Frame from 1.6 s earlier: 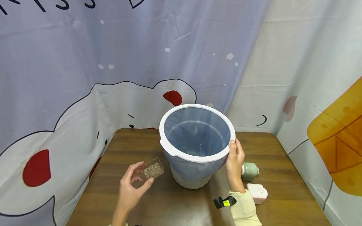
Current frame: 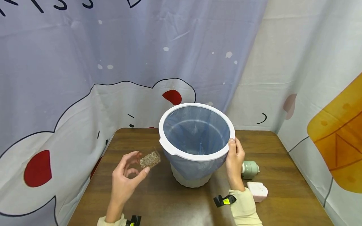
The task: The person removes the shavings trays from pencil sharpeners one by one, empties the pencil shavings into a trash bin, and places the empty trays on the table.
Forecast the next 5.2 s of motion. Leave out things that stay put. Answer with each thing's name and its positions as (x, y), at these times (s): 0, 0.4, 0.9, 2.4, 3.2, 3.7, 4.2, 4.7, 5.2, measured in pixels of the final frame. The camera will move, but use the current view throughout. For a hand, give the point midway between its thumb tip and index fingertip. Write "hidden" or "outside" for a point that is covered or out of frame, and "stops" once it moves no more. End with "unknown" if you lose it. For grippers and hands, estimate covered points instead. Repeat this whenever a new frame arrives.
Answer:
clear pinkish shavings tray: (149, 159) (150, 154) (152, 149) (161, 135) (164, 132) (168, 131) (170, 130) stops
left hand: (143, 159) (143, 156) (145, 151) (156, 137) (161, 134) (164, 133) (166, 132) (169, 132) (170, 132)

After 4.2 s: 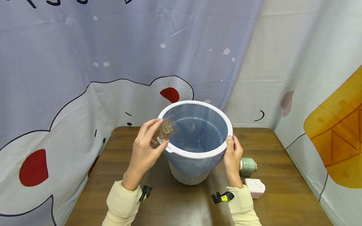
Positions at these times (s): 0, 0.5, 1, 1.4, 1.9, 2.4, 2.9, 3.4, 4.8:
clear pinkish shavings tray: (167, 128) (168, 128) (170, 128) (171, 128) (172, 128) (173, 128) (174, 127) stops
left hand: (164, 130) (166, 130) (168, 130) (169, 131) (171, 131) (172, 131) (173, 130) (173, 130) (177, 133)

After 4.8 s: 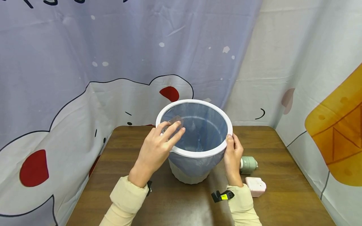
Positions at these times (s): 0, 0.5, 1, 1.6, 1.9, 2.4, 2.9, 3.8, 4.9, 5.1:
clear pinkish shavings tray: (175, 125) (175, 125) (173, 124) (169, 124) (168, 124) (168, 125) (169, 126) (168, 128) (161, 132) (159, 132)
left hand: (177, 132) (176, 132) (171, 129) (167, 127) (165, 127) (163, 127) (161, 127) (159, 129) (151, 133) (151, 134)

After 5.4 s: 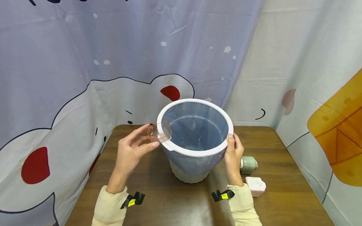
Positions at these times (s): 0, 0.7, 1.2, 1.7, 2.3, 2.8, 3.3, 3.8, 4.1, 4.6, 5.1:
clear pinkish shavings tray: (159, 132) (155, 140) (150, 147) (144, 153) (150, 175) (156, 189) (161, 196) (169, 203) (174, 205) (187, 208) (201, 209)
left hand: (152, 135) (147, 142) (142, 146) (135, 153) (142, 175) (150, 187) (155, 195) (163, 200) (168, 202) (181, 204) (196, 205)

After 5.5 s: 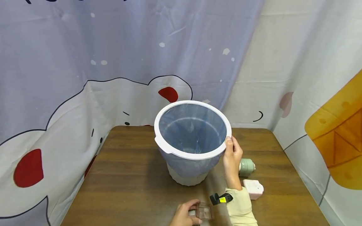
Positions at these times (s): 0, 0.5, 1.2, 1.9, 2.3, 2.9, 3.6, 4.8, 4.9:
clear pinkish shavings tray: (204, 212) (206, 213) (205, 208) (205, 205) (204, 205) (204, 205) (207, 207) stops
green pencil sharpener: (246, 167) (246, 167) (246, 167) (246, 167) (246, 167) (246, 167) (242, 166) (234, 168) (233, 170)
left hand: (199, 209) (201, 211) (199, 207) (199, 203) (200, 202) (200, 201) (198, 195) (205, 186) (205, 186)
right hand: (225, 136) (225, 135) (226, 136) (225, 136) (225, 136) (245, 139) (236, 157) (228, 162) (226, 164)

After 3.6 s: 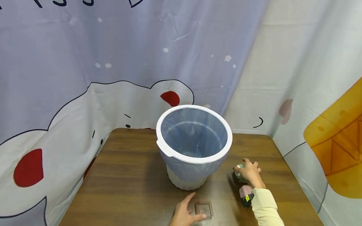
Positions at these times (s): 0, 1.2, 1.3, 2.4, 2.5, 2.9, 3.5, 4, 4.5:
green pencil sharpener: (242, 171) (234, 172) (232, 174) (212, 189) (212, 189) (211, 189) (217, 188) (218, 188) (223, 183)
left hand: (198, 200) (204, 190) (205, 190) (209, 191) (209, 191) (209, 192) (205, 194) (204, 195) (200, 197)
right hand: (236, 162) (228, 167) (226, 168) (206, 185) (206, 186) (205, 186) (210, 184) (211, 184) (217, 177)

